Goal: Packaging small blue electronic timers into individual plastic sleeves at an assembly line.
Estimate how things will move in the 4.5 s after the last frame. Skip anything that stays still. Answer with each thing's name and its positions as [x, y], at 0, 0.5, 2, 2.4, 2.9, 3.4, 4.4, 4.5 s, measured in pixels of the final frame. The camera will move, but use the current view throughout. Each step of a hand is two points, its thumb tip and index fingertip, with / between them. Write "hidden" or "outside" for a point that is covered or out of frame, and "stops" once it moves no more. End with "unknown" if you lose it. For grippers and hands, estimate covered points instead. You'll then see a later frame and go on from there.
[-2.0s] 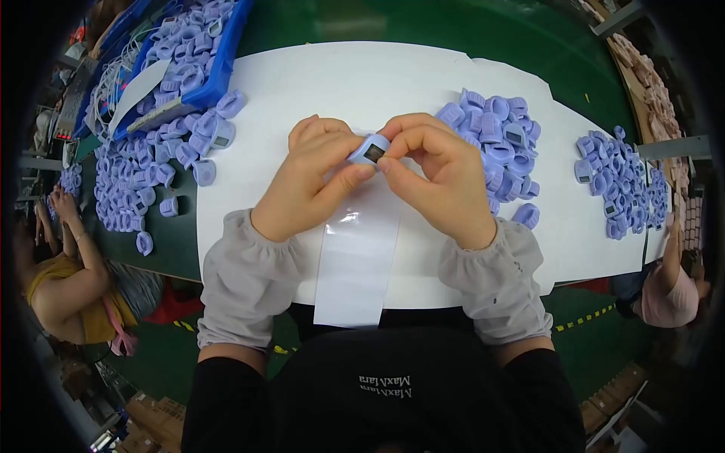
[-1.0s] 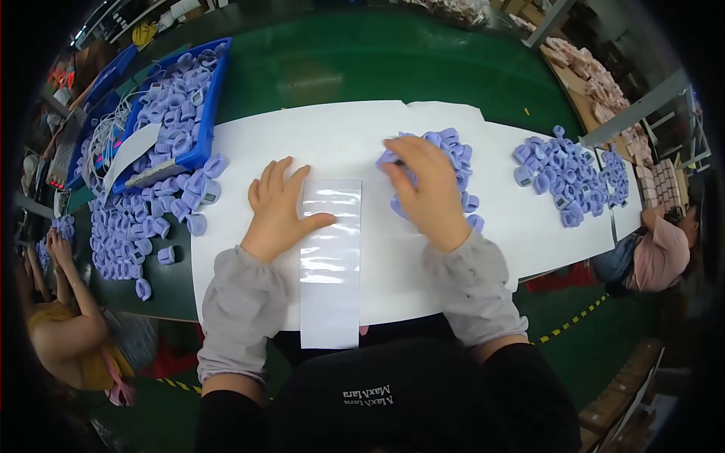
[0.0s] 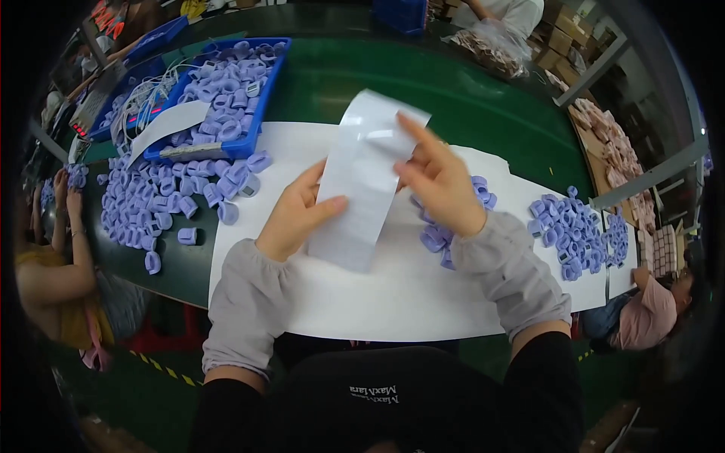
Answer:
glossy white film sheet: [362, 179] [502, 75] [548, 151] stops
glossy white film sheet: [167, 123] [167, 123] [346, 195] [353, 207] stops
small blue timer: [247, 185] [247, 185] [247, 185] [247, 185] [269, 176] [293, 167] [294, 156] [294, 156]
left hand: [340, 198]/[330, 152] [340, 191]/[339, 164] [365, 172]/[377, 129] [359, 245]/[356, 196] [270, 187]/[261, 175] [279, 152]/[287, 157] [287, 152]/[280, 132] [287, 152]/[280, 132]
right hand: [394, 173]/[391, 120] [541, 82]/[548, 72] [504, 233]/[507, 210] [478, 170]/[456, 164] [457, 204]/[447, 188] [572, 355]/[546, 338] [607, 360]/[578, 351] [608, 360]/[579, 352]

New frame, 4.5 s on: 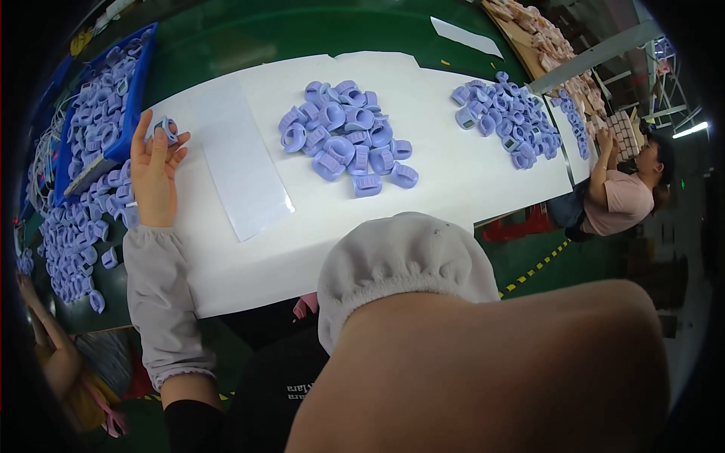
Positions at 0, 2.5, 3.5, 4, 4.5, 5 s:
glossy white film sheet: [241, 161] [241, 161] [241, 161] [222, 135] [222, 157] [227, 149]
small blue timer: [164, 130] hidden [248, 143] [237, 137] [198, 129] hidden
right hand: [624, 265]/[567, 257] [395, 112]/[372, 82] [308, 186]/[294, 157] [281, 201]/[266, 183] [278, 198]/[260, 180] [277, 204]/[261, 184]

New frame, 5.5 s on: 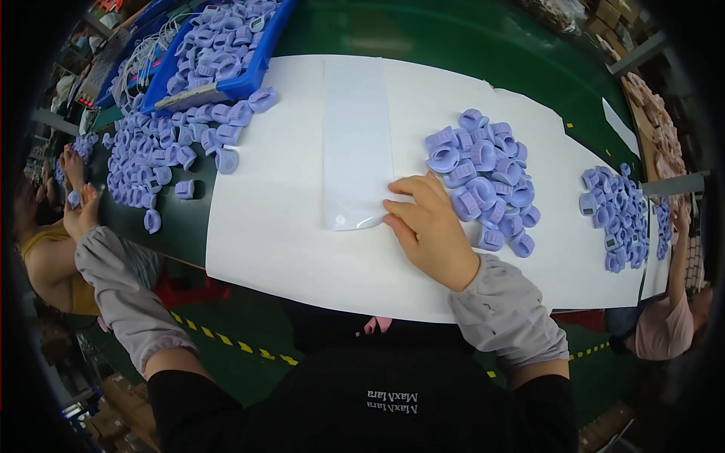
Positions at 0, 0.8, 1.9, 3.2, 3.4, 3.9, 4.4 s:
glossy white film sheet: [357, 143] [358, 141] [356, 136] [363, 126] stops
small blue timer: [227, 161] [227, 161] [227, 161] [430, 163] [435, 180] [437, 189] [436, 189]
left hand: [68, 201]/[78, 190] [69, 202]/[69, 192] [363, 218]/[371, 194] [420, 183]/[435, 166] [420, 203]/[433, 185] [425, 208]/[430, 195] [424, 208]/[431, 195]
right hand: [391, 221]/[386, 207] [390, 217]/[391, 207] [397, 221]/[391, 210] [455, 196]/[458, 188] [456, 199]/[460, 193] [449, 207]/[453, 202] [450, 205]/[454, 198]

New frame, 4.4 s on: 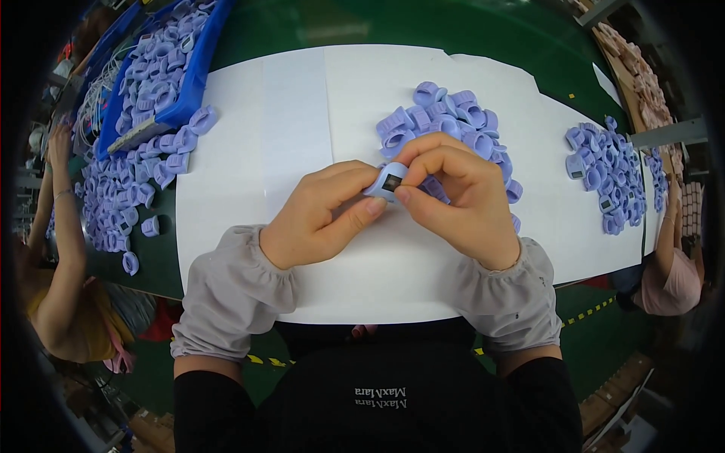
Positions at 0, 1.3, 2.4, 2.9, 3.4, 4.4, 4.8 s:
glossy white film sheet: [297, 127] [297, 127] [296, 157] [296, 143] [288, 143] [270, 136] [270, 136]
small blue timer: [177, 163] [266, 147] [279, 117] [279, 215] [279, 207] [334, 200] [340, 207]
left hand: [379, 206]/[386, 189] [268, 178]/[257, 159] [291, 147]/[298, 126] [289, 238]/[274, 212] [290, 233]/[281, 213] [337, 227]/[337, 200] [337, 233]/[332, 202]
right hand: [407, 198]/[410, 190] [377, 211]/[362, 175] [353, 220]/[337, 189] [325, 231]/[317, 217] [329, 236]/[318, 229] [351, 217]/[349, 210] [344, 221]/[324, 187]

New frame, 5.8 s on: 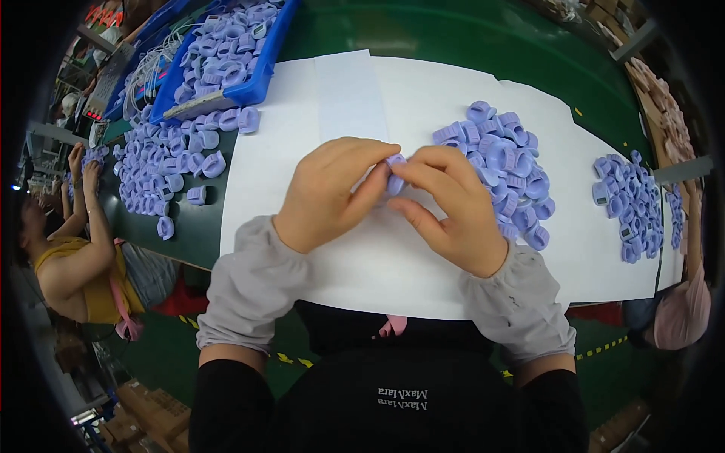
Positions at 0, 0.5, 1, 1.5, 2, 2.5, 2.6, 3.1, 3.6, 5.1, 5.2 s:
small blue timer: [394, 174] [410, 173] [340, 153] [324, 180] [325, 182] [326, 181] [325, 181] [404, 158] stops
left hand: [372, 166]/[389, 147] [396, 196]/[410, 171] [335, 171]/[345, 156] [333, 214]/[326, 179] [337, 213]/[324, 181] [336, 211]/[324, 181] [336, 212]/[324, 179] [390, 179]/[395, 160] [394, 184]/[399, 162] stops
right hand: [406, 200]/[401, 170] [420, 199]/[416, 153] [390, 211]/[380, 184] [360, 212]/[353, 197] [358, 212]/[352, 201] [358, 212]/[357, 206] [359, 210]/[358, 205] [418, 186]/[420, 181] [420, 185]/[423, 176] [415, 176]/[413, 157] [416, 176]/[413, 154]

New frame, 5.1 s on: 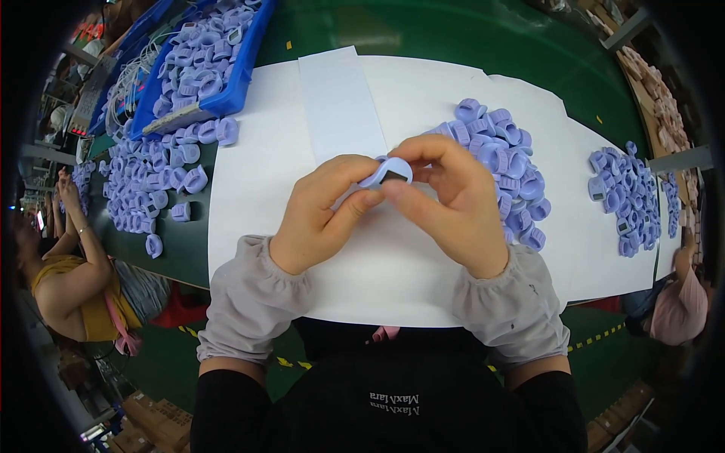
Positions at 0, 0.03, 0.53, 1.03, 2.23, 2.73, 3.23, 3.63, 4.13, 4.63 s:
small blue timer: [389, 173] [388, 173] [371, 173] [367, 162] [369, 171] [375, 170] [429, 176] hidden hidden hidden
small blue timer: [227, 131] [227, 131] [227, 131] [227, 131] [227, 131] [227, 131] [227, 131] [225, 133] [317, 144] [322, 151]
left hand: [378, 195]/[382, 170] [377, 196]/[382, 170] [359, 198]/[380, 176] [375, 189]/[372, 178] [372, 203]/[378, 194] [376, 196]/[379, 184] [354, 203]/[363, 188] [245, 138]/[235, 133] [309, 142]/[316, 136] [332, 164]/[328, 149]
right hand: [400, 185]/[397, 166] [401, 186]/[397, 162] [378, 200]/[382, 153] [406, 183]/[400, 174] [399, 201]/[393, 177] [402, 185]/[402, 183] [438, 188]/[426, 150] [545, 125]/[533, 107] [398, 185]/[399, 130] [364, 177]/[361, 144]

